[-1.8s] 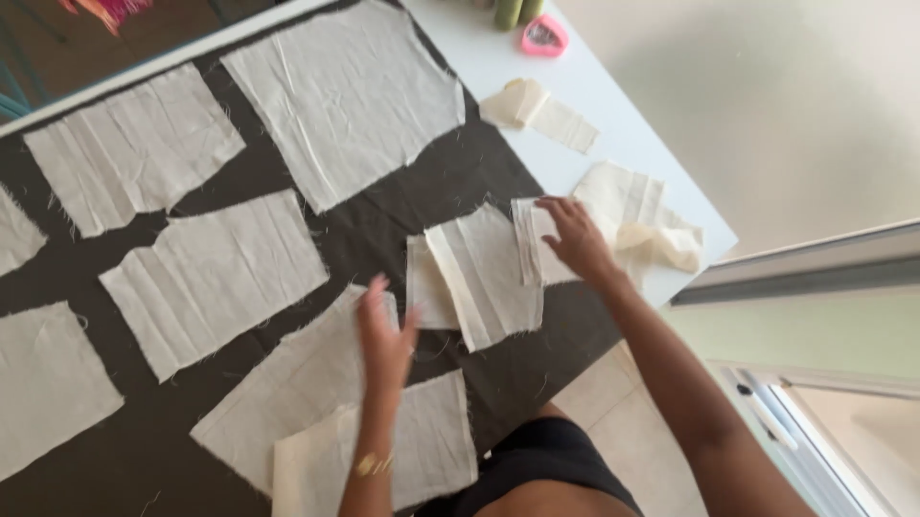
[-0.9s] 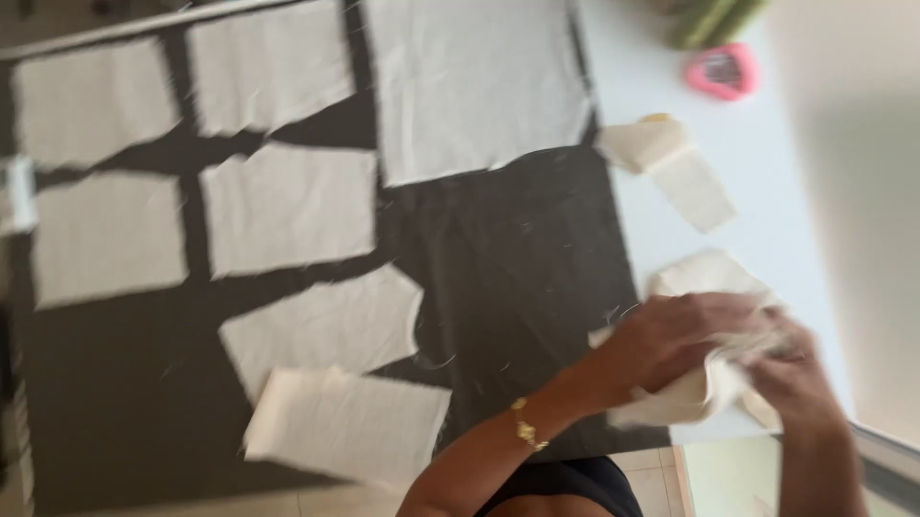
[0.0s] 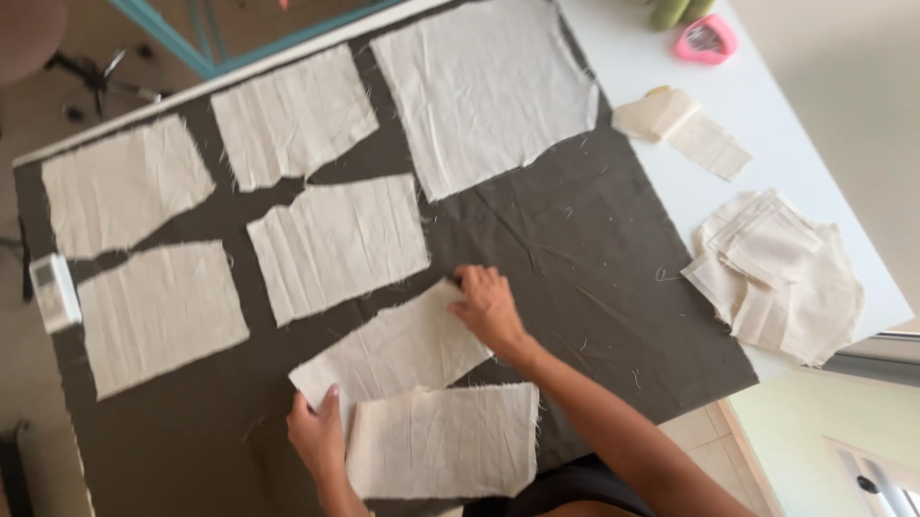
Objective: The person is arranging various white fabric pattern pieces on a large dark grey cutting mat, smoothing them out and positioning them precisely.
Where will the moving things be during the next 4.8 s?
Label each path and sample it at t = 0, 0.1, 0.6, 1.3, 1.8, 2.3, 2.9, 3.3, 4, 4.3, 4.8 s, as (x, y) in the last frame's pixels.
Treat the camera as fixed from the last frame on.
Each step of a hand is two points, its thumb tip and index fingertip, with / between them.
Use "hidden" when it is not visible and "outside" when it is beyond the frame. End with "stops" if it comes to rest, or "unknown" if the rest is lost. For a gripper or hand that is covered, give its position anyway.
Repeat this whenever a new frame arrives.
large white bodice fabric piece: (486, 89) (486, 89) (486, 89) (486, 84) (493, 57) (478, 124) (478, 120) (479, 111) (478, 115) (469, 118) (466, 116)
long white half-bodice fabric piece: (395, 349) (389, 356) (538, 245) (547, 245) stops
left hand: (333, 390)/(319, 402) (323, 388)/(318, 393) (459, 252)/(451, 252) (440, 201)/(460, 165) (434, 122)/(445, 109) (365, 44)/(360, 52) (386, 86)/(361, 62) (385, 74)/(360, 54) (381, 83)/(359, 64) stops
right hand: (459, 304)/(460, 279) (457, 300)/(456, 294) (622, 195)/(625, 187) (599, 128)/(589, 117) (589, 92)/(585, 84) outside (544, 22)/outside (536, 8)/outside (536, 12)/outside (537, 14)/outside (538, 13)/outside

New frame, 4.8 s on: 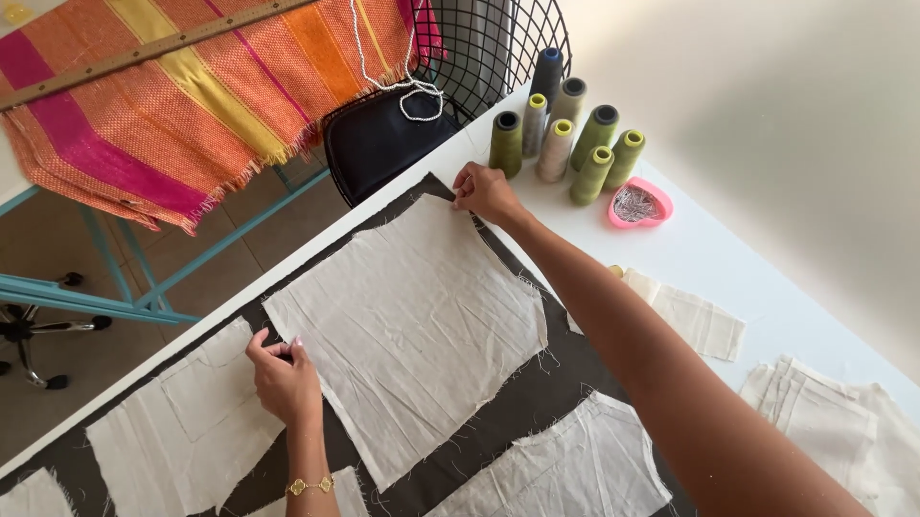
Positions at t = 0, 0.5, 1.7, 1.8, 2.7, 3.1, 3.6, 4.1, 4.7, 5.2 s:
large white bodice fabric piece: (410, 333) (413, 333) (404, 309) stops
long white half-bodice fabric piece: (561, 471) (561, 471) (561, 471) (561, 471) (527, 475) (525, 469) (521, 471) (522, 472) (545, 504) outside
left hand: (296, 346)/(266, 336) (295, 352)/(265, 339) (421, 366)/(401, 329) (392, 388)/(375, 359) outside outside outside outside outside outside
right hand: (455, 210)/(455, 189) (454, 211)/(454, 187) (438, 365)/(424, 324) (466, 352)/(453, 315) (600, 385)/(604, 382) (591, 380)/(595, 372) (597, 387)/(596, 377) (601, 385)/(597, 377) (680, 478)/(676, 481) outside

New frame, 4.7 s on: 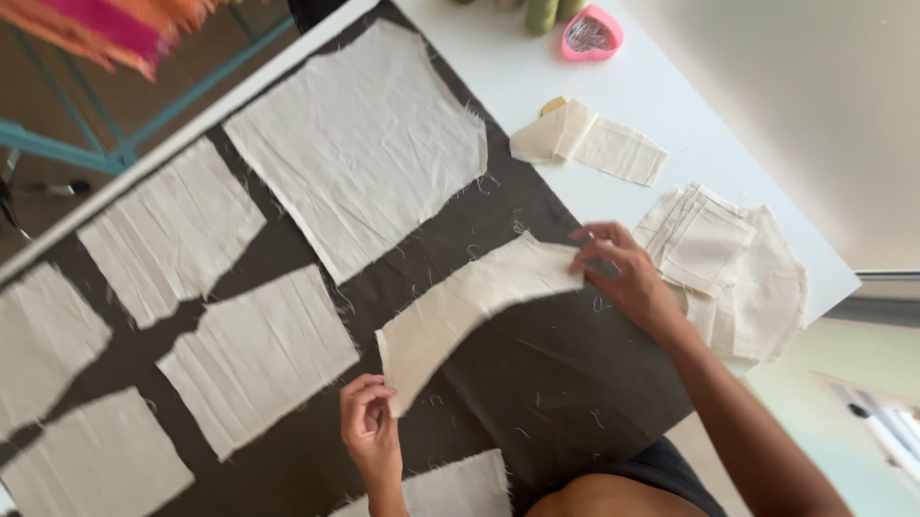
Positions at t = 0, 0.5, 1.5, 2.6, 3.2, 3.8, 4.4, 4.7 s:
long white half-bodice fabric piece: (474, 299) (597, 391) (575, 396) stops
long white half-bodice fabric piece: (446, 491) outside (483, 397) (482, 288) (465, 278) (461, 285) (463, 282) (470, 277)
left hand: (387, 396)/(392, 394) outside (570, 507)/(586, 486) (394, 351)/(388, 324) (391, 334)/(381, 310) (392, 338)/(372, 309) (398, 334)/(374, 307) (398, 333)/(371, 307)
right hand: (579, 270)/(573, 269) (690, 370)/(676, 363) (579, 378)/(565, 345) (557, 221)/(550, 219) (532, 202)/(532, 196) (536, 209)/(541, 196) (542, 206)/(550, 189) (538, 205)/(548, 188)

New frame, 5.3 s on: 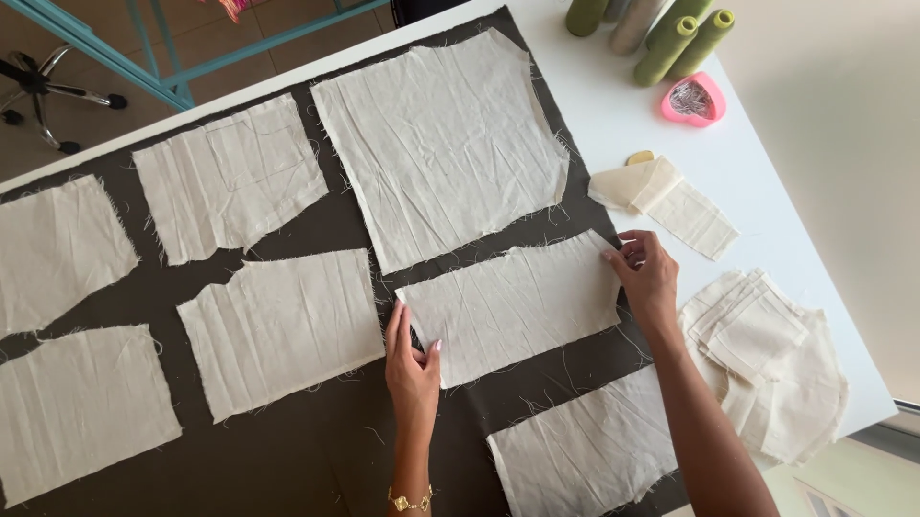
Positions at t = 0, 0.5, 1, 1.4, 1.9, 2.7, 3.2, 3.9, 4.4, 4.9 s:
long white half-bodice fabric piece: (586, 448) (586, 448) (586, 448) (586, 448) (583, 449) (564, 420) (557, 424) stops
left hand: (435, 344)/(406, 306) (436, 339)/(405, 303) (505, 313)/(493, 277) (478, 364)/(457, 340) (489, 450)/(480, 448) (437, 407)/(417, 390) (429, 333)/(406, 325) (405, 318)/(402, 329) (418, 366)/(406, 356) (468, 419)/(454, 423)
right hand: (606, 254)/(619, 240) (606, 251)/(622, 238) (528, 306)/(529, 262) (618, 317)/(623, 287) (643, 393)/(647, 378) (646, 335)/(658, 326) (591, 256)/(602, 249) (584, 245)/(598, 240) (623, 281)/(630, 267) (621, 353)/(630, 355)

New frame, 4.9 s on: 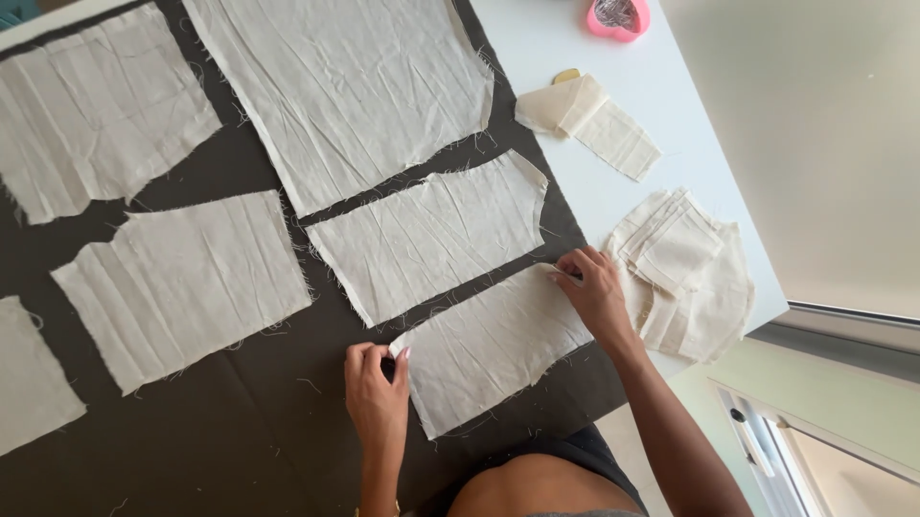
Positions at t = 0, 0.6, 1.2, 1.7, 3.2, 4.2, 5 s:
white curved sleeve fabric piece: (709, 302) (709, 302) (709, 302) (709, 302) (720, 279) (666, 309) (673, 339)
long narrow cream fabric strip: hidden hidden hidden hidden hidden (755, 291) outside
left hand: (406, 354)/(392, 359) (396, 350)/(386, 361) (397, 347)/(389, 354) (487, 360)/(477, 325) (659, 299)/(683, 272) (669, 319)/(658, 292) (678, 350)/(701, 342)
right hand: (553, 274)/(561, 275) (551, 271)/(557, 269) (560, 269)/(572, 257) (491, 371)/(488, 328) (673, 311)/(719, 263) (731, 319)/(756, 276) outside

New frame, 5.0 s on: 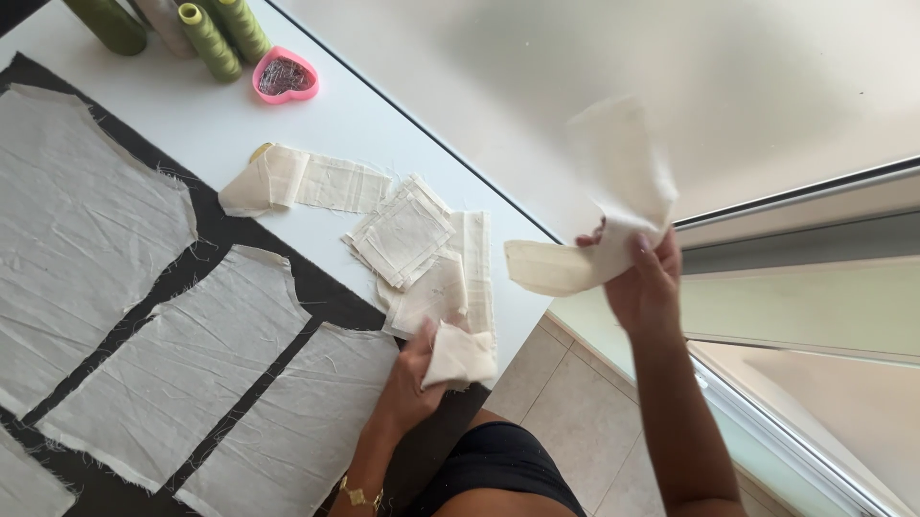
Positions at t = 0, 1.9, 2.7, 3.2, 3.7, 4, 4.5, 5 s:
white curved sleeve fabric piece: (460, 356) outside outside outside stops
white curved sleeve fabric piece: (471, 266) hidden outside outside outside outside outside outside
long narrow cream fabric strip: (621, 230) (352, 215) (352, 215) (352, 215) (352, 215) (352, 215) hidden hidden
left hand: (452, 373)/(469, 355) outside outside outside outside outside outside outside

